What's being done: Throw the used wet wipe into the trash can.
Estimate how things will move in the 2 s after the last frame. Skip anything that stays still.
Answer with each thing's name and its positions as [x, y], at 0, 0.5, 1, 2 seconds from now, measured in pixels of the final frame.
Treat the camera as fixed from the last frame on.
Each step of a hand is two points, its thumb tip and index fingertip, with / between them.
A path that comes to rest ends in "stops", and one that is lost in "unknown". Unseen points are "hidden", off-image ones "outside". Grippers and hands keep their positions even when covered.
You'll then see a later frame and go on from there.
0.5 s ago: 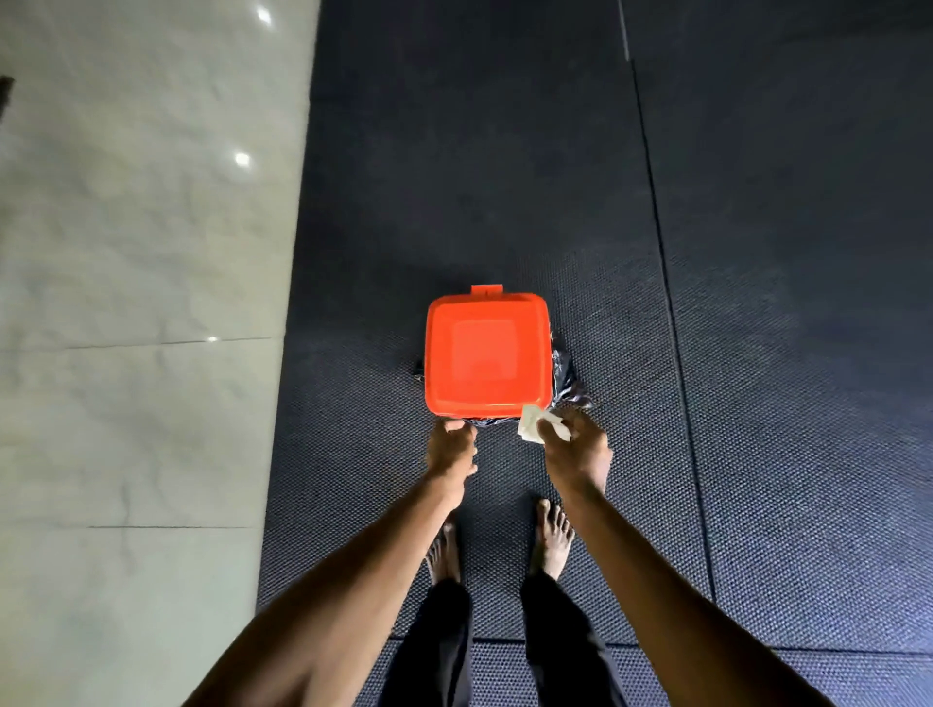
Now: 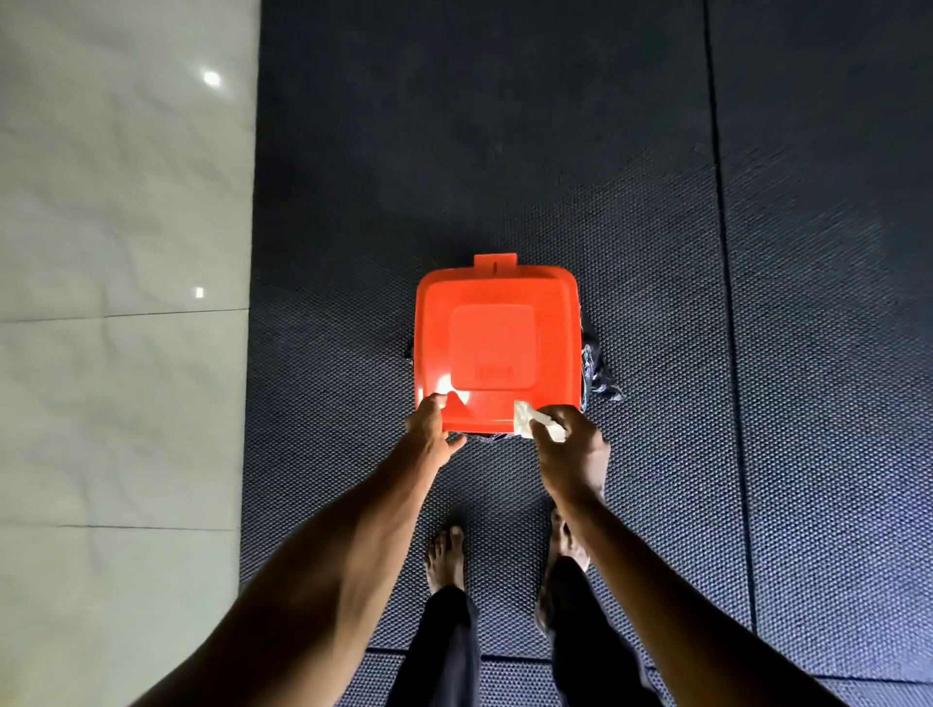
white wet wipe: [535, 421] [520, 410] [516, 398] hidden
orange trash can lid: [497, 348] [491, 347] [487, 272] [487, 346]
left hand: [453, 401]/[450, 405] [438, 387]/[430, 410] [394, 288]/[397, 295] [413, 403]/[424, 404]
right hand: [538, 421]/[537, 416] [526, 410]/[526, 403] [521, 394]/[525, 387] [538, 428]/[536, 416]

